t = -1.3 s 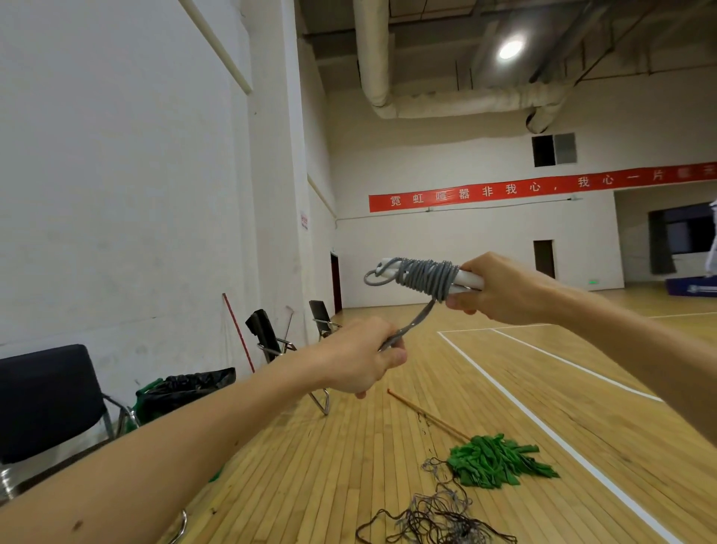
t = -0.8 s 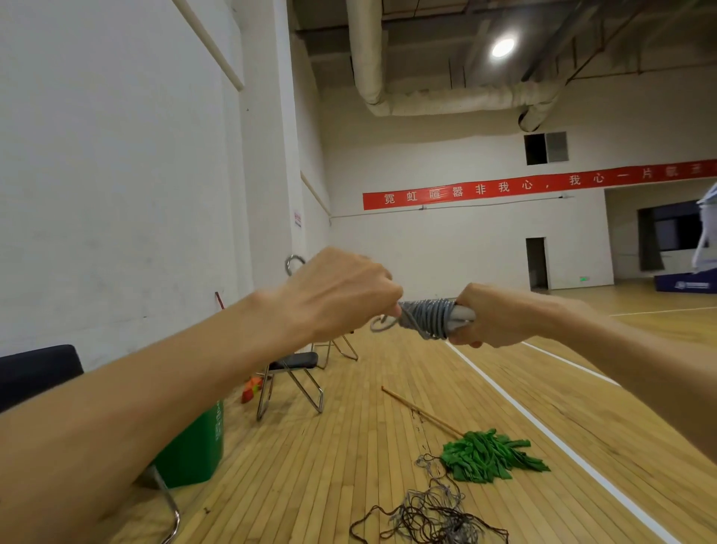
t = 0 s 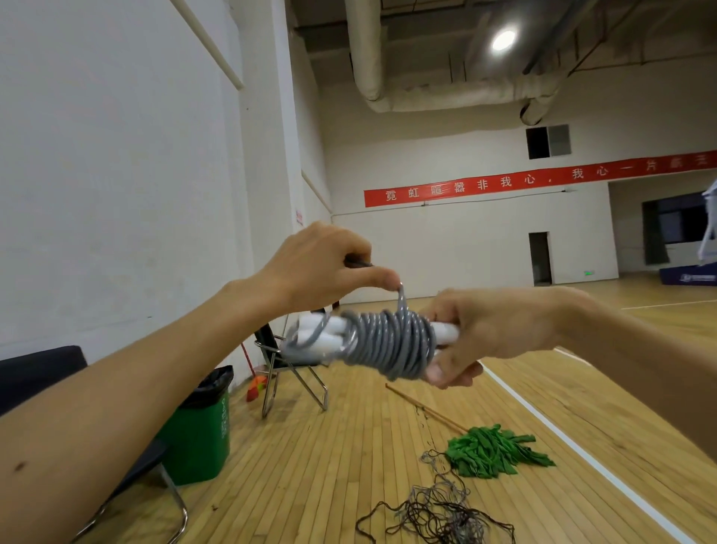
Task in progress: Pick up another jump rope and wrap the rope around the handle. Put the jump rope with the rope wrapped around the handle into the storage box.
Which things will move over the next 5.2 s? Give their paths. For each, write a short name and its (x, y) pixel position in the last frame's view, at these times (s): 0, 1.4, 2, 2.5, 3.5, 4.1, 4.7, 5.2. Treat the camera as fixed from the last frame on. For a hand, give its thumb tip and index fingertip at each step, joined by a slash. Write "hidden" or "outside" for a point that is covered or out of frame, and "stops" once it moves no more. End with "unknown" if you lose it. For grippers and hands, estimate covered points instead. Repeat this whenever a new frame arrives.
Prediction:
gray jump rope with white handles: (388, 341) (389, 368) (328, 443) outside outside outside stops
left hand: (403, 279)/(351, 279) (381, 351)/(378, 337) (322, 419)/(333, 397) outside outside outside outside outside
right hand: (420, 381)/(425, 375) (407, 391)/(423, 390) (343, 460)/(356, 462) outside outside outside outside outside

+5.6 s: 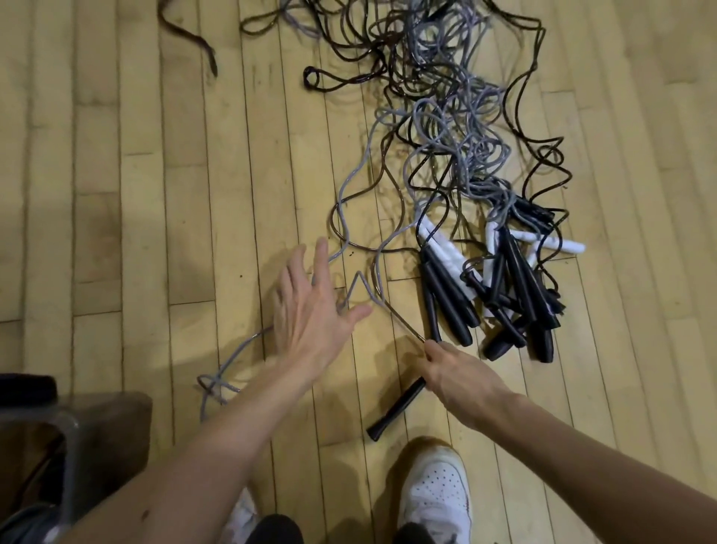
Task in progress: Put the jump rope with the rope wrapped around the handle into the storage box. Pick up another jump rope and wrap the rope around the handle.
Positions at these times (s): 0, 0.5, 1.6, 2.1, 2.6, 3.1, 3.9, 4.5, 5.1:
gray jump rope with black handles: (353, 280) (321, 239) hidden hidden hidden hidden hidden hidden hidden
black jump rope with black handles: (398, 408) (419, 403) outside stops
left hand: (367, 302)/(319, 241) (318, 246)/(324, 266) unknown
right hand: (432, 382)/(401, 347) (433, 352)/(438, 332) unknown

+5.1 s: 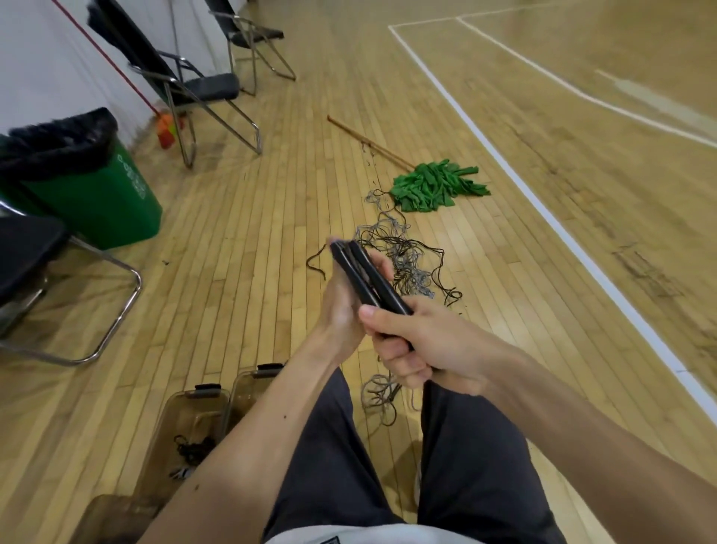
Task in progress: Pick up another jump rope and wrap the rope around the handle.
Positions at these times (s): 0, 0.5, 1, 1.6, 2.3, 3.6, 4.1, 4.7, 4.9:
gray jump rope with black handles: (373, 287) (400, 274) (402, 316) (388, 370) (404, 354) (425, 316) (404, 355) (432, 296) (446, 283)
left hand: (353, 239)/(386, 279) (384, 289)/(385, 277) (396, 317)/(385, 304) (408, 375)/(387, 348) (448, 337)/(423, 332) (422, 327)/(408, 324) (421, 304)/(411, 311) (432, 297)/(430, 303) (434, 286)/(430, 318)
right hand: (357, 313)/(385, 332) (401, 305)/(412, 311) (399, 326)/(414, 329) (401, 384)/(412, 377) (408, 363)/(424, 375) (421, 317)/(452, 342) (406, 353)/(430, 373) (408, 333)/(443, 339) (422, 317)/(437, 326)

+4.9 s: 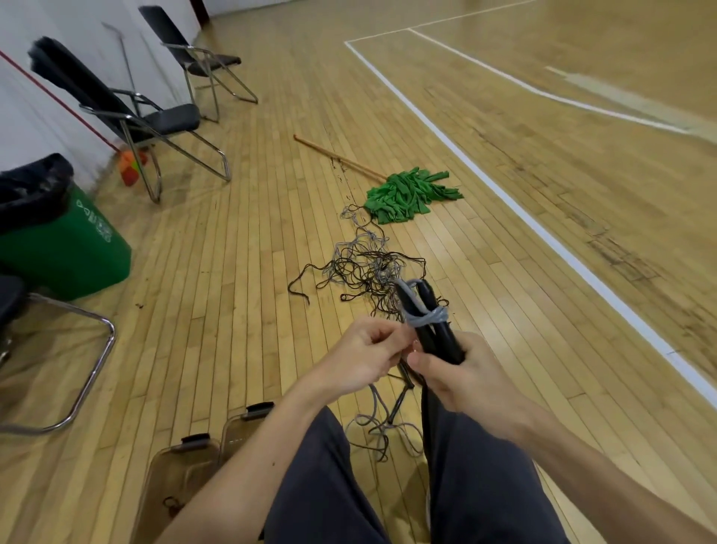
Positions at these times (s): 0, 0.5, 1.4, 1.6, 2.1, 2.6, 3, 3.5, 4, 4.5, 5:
gray jump rope with black handles: (428, 320) (447, 325) (377, 424) (377, 450) (375, 480) (396, 390) (460, 299) (437, 314) (413, 320) (399, 371) (367, 425)
left hand: (415, 326)/(415, 361) (404, 379)/(380, 412) (391, 392)/(366, 377) (397, 390)/(372, 369) (401, 388)/(366, 364) (408, 351)/(397, 350) (432, 336)/(415, 380) (406, 370)/(398, 384) (390, 367)/(385, 364) (384, 345)/(374, 335) (385, 356)/(365, 337)
right hand: (407, 360)/(424, 368) (435, 359)/(443, 361) (400, 446)/(406, 456) (407, 466)/(414, 474) (390, 501)/(418, 494) (403, 439)/(439, 437) (451, 336)/(472, 347) (437, 341)/(449, 356) (420, 341)/(425, 342) (421, 391)/(431, 392) (388, 442)/(414, 442)

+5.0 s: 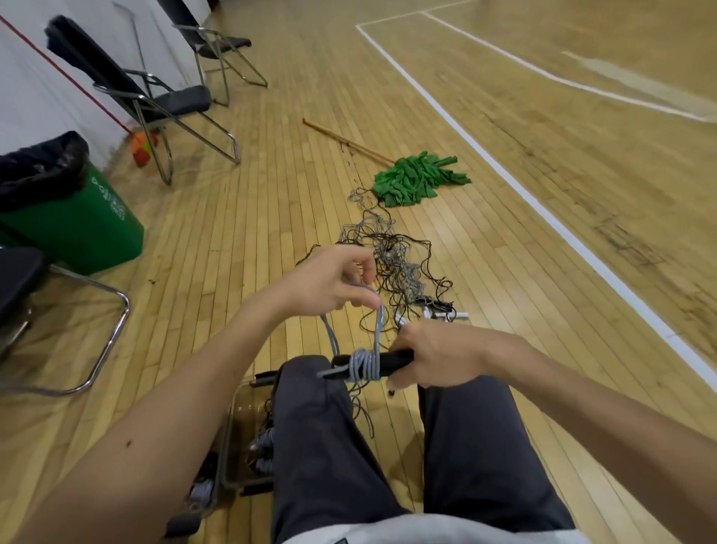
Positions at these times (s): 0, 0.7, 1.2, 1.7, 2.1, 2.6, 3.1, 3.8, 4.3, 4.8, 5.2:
gray jump rope with black handles: (367, 365) (376, 292) (414, 266) (411, 300) (396, 344) (390, 382) (364, 364) (363, 265) (375, 261) (389, 253) (400, 271)
left hand: (386, 304)/(368, 286) (381, 313)/(380, 330) (403, 334)/(399, 346) (406, 306)/(395, 303) (402, 310)/(375, 294) (401, 328)/(375, 311) (404, 319)/(388, 330) (364, 286)/(367, 325) (381, 322)/(383, 335) (370, 318)/(376, 316) (382, 287)/(377, 290)
right hand: (387, 381)/(410, 381) (391, 323)/(403, 333) (422, 291)/(429, 290) (424, 317)/(435, 323) (414, 359)/(437, 360) (414, 395)/(436, 390) (404, 381)/(425, 379) (386, 307)/(386, 291) (399, 285)/(399, 276) (415, 274)/(416, 273) (432, 292)/(435, 291)

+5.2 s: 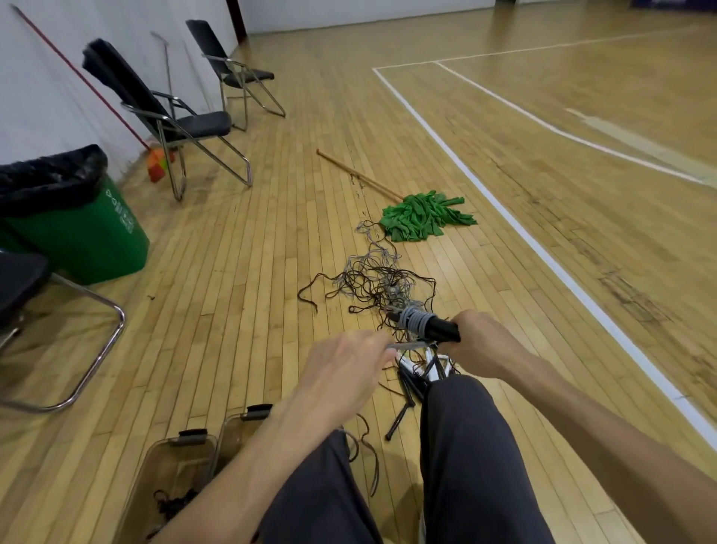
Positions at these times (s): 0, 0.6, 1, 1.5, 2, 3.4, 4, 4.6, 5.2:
gray jump rope with black handles: (417, 321) (407, 420) (420, 456) (280, 302) hidden hidden hidden hidden (573, 68)
left hand: (401, 339)/(394, 339) (427, 323)/(416, 316) (425, 351)/(394, 336) (360, 315)/(368, 386) unknown
right hand: (447, 343)/(450, 342) (453, 431)/(471, 430) (485, 465)/(498, 460) (427, 473)/(453, 465) unknown

